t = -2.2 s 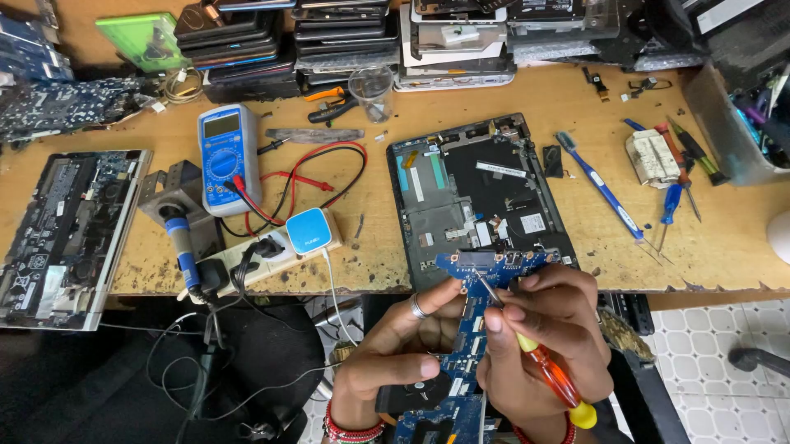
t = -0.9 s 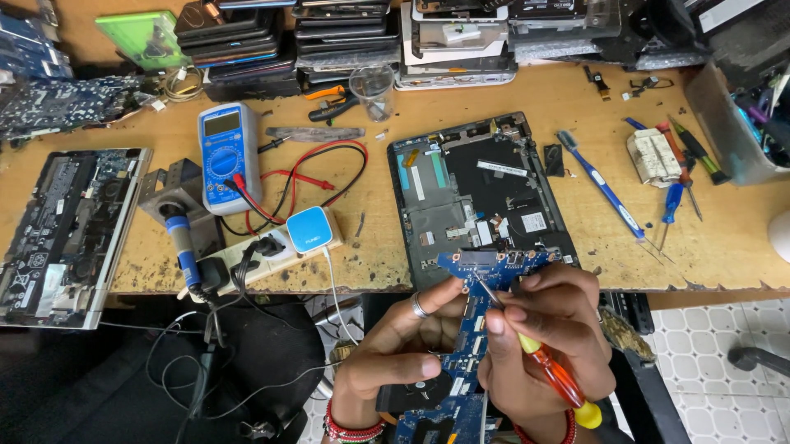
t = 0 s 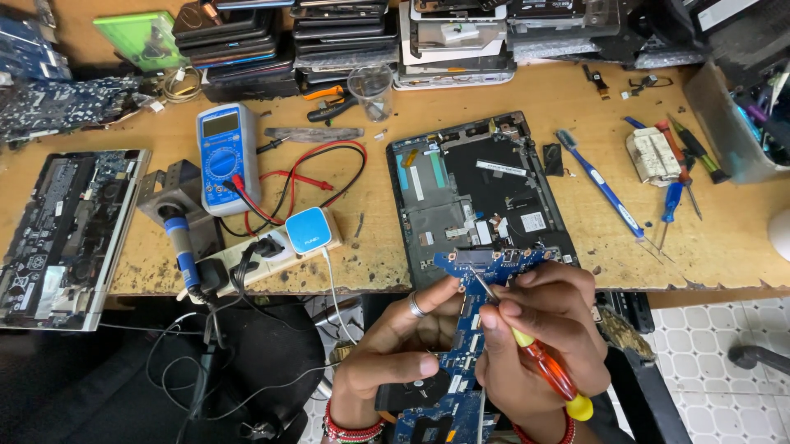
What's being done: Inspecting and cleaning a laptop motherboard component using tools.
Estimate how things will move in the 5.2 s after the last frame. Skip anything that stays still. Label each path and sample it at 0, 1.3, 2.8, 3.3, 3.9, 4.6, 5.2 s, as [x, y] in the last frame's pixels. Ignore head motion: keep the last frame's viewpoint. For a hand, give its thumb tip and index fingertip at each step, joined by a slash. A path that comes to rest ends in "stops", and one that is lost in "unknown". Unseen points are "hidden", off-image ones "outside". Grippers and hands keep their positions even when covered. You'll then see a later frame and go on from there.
blue laptop motherboard with fan: [463, 353] [465, 355] [464, 353] [467, 353] [467, 345] [461, 340] [431, 333]
red and yellow screwdriver: [536, 352] [542, 355] [540, 351] [546, 350] [547, 350] [560, 328] [648, 332]
left hand: [426, 367]/[456, 279] [427, 372]/[460, 282] [425, 366]/[457, 280] [443, 363]/[465, 280] [455, 365]/[466, 275] [454, 355]/[464, 265] [390, 335]/[413, 239]
right hand: [482, 300]/[508, 303] [487, 304]/[516, 306] [486, 302]/[512, 301] [492, 291]/[520, 291] [492, 291]/[518, 288] [519, 270]/[544, 272] [636, 280]/[625, 261]

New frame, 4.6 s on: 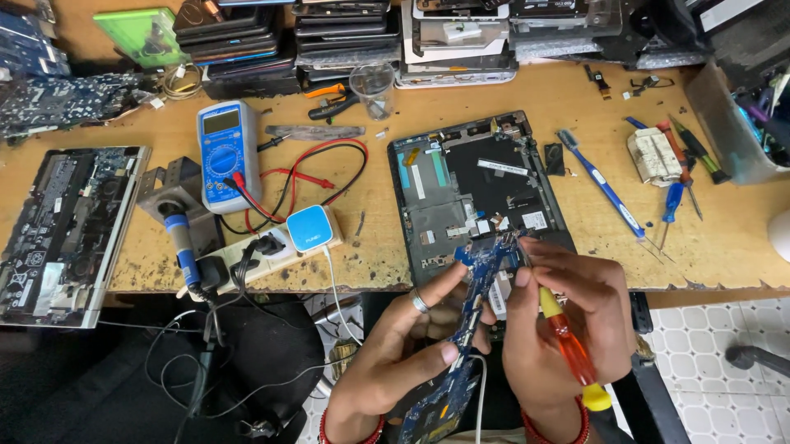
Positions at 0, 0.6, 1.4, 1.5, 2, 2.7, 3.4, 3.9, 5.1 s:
blue laptop motherboard with fan: [462, 340] [431, 333] [432, 338] [432, 338] [436, 337] [449, 338] stops
red and yellow screwdriver: [560, 328] [649, 332] [607, 326] [607, 311] [586, 314] [529, 340] [533, 340] stops
left hand: [454, 355]/[464, 264] [390, 335]/[413, 239] [392, 342]/[415, 249] [392, 342]/[416, 249] [399, 341]/[418, 250] [412, 351]/[437, 269] [420, 356]/[443, 280] [423, 356]/[448, 269] [424, 355]/[450, 266]
right hand: [520, 270]/[545, 272] [637, 281]/[627, 261] [595, 297]/[574, 266] [576, 263]/[584, 258] [547, 289]/[550, 274] [472, 304]/[504, 300] [487, 315]/[512, 298] [484, 307]/[514, 296] [487, 304]/[513, 294]

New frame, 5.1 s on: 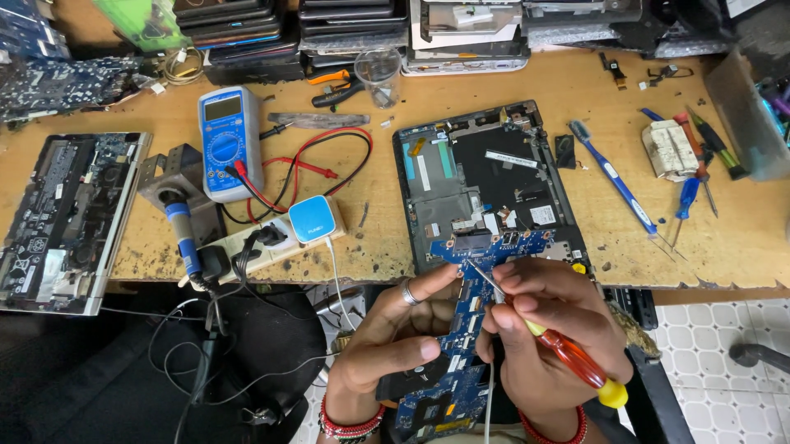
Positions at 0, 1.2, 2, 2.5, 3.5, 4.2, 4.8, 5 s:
blue laptop motherboard with fan: [463, 337] [466, 339] [465, 340] [466, 338] [467, 339] [445, 316] [452, 303] [461, 308]
red and yellow screwdriver: [551, 338] [554, 336] [592, 318] [591, 315] [584, 329] [639, 299] [609, 191] [604, 203]
blue and white toothbrush: [614, 178] [614, 178] [614, 178] [614, 178] [614, 178] [614, 178] [614, 178] [649, 159]
left hand: [430, 353]/[459, 261] [434, 354]/[462, 264] [436, 356]/[463, 280] [440, 354]/[469, 274] [438, 355]/[466, 269] [416, 319]/[432, 231] [420, 295]/[438, 212] [433, 301]/[449, 219]
right hand: [498, 303]/[526, 293] [501, 305]/[530, 293] [533, 294]/[556, 294] [533, 291]/[553, 292] [533, 308]/[558, 295] [574, 254]/[601, 244] [616, 205]/[624, 197] [641, 197]/[650, 189]

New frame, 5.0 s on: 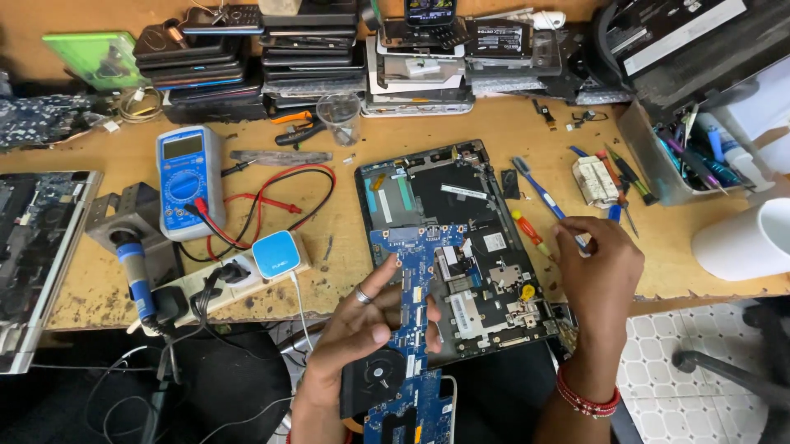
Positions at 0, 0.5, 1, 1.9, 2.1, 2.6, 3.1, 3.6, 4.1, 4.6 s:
blue and white toothbrush: [547, 200] [547, 204] [554, 203] [461, 268] [453, 282] [467, 265] [480, 265] [472, 272] [498, 244] [497, 267]
left hand: [384, 330]/[398, 252] [397, 336]/[410, 257] [399, 338]/[413, 260] [393, 340]/[399, 258] [391, 340]/[397, 257] [395, 344]/[399, 259] [394, 342]/[396, 259] [402, 342]/[408, 258] [390, 339]/[397, 257] [384, 348]/[397, 265]
right hand: [560, 228]/[567, 221] [557, 230]/[566, 213] [575, 229]/[575, 210] [494, 278]/[491, 252] [487, 292]/[482, 270] [495, 276]/[493, 251] [509, 276]/[506, 254] [501, 284]/[498, 266] [533, 262]/[530, 246] [522, 275]/[527, 253]

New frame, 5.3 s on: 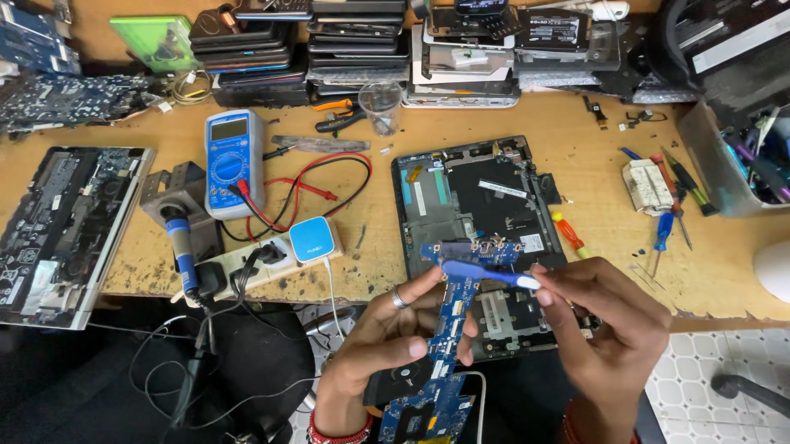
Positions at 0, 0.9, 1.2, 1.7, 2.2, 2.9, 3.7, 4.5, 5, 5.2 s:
blue laptop motherboard with fan: [446, 343] [438, 337] [440, 337] [441, 338] [443, 344] [438, 342] [436, 332] [432, 329] stops
red and yellow screwdriver: [571, 236] [571, 236] [571, 236] [645, 233] [676, 258] [594, 293] [515, 386] [523, 375] stops
blue and white toothbrush: [516, 280] [597, 206] [581, 209] [573, 225] stops
left hand: [422, 346]/[443, 261] [413, 335]/[429, 259] [414, 334]/[429, 259] [418, 332]/[434, 260] [415, 339]/[434, 263] [398, 317]/[431, 262] [393, 311]/[422, 256] [386, 309]/[415, 254] stops
right hand: [540, 286]/[543, 264] [622, 242]/[613, 210] [581, 260]/[588, 229] [622, 237]/[627, 236] [611, 241]/[618, 233] [557, 265]/[549, 256] [459, 373]/[480, 365] [475, 362]/[503, 359] stops

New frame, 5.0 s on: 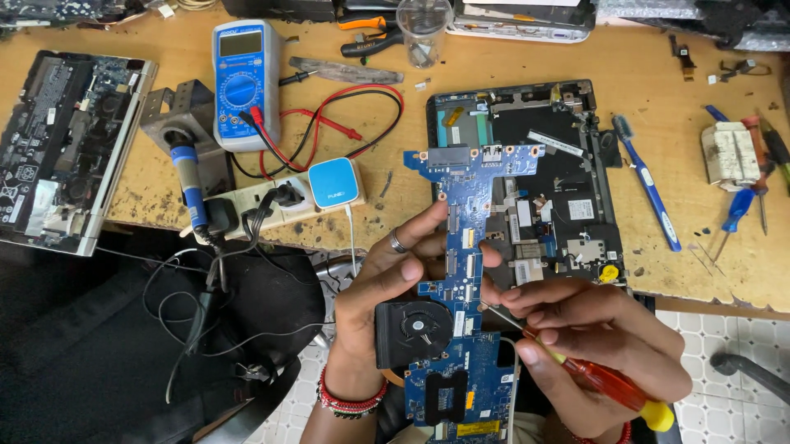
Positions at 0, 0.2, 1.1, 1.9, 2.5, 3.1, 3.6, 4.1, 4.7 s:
blue laptop motherboard with fan: [463, 291] [463, 291] [464, 293] [464, 294] [465, 297] [466, 301] [474, 306] [482, 332] [488, 335]
red and yellow screwdriver: [575, 365] [575, 365] [645, 311] [625, 306] [624, 308] [615, 303] [631, 315] [673, 342] [644, 351]
left hand: [412, 263]/[449, 202] [413, 264]/[450, 202] [413, 269]/[450, 210] [413, 272]/[452, 212] [414, 274]/[456, 214] [415, 279]/[455, 215] [424, 292]/[472, 227] [477, 302]/[513, 278] [483, 311]/[521, 280]
right hand: [515, 334]/[550, 343] [516, 333]/[552, 340] [581, 253]/[637, 249] [579, 246]/[576, 260] [583, 245]/[584, 237] [570, 248]/[578, 241] [701, 330]/[596, 258] [626, 302]/[660, 305] [589, 329]/[621, 313]

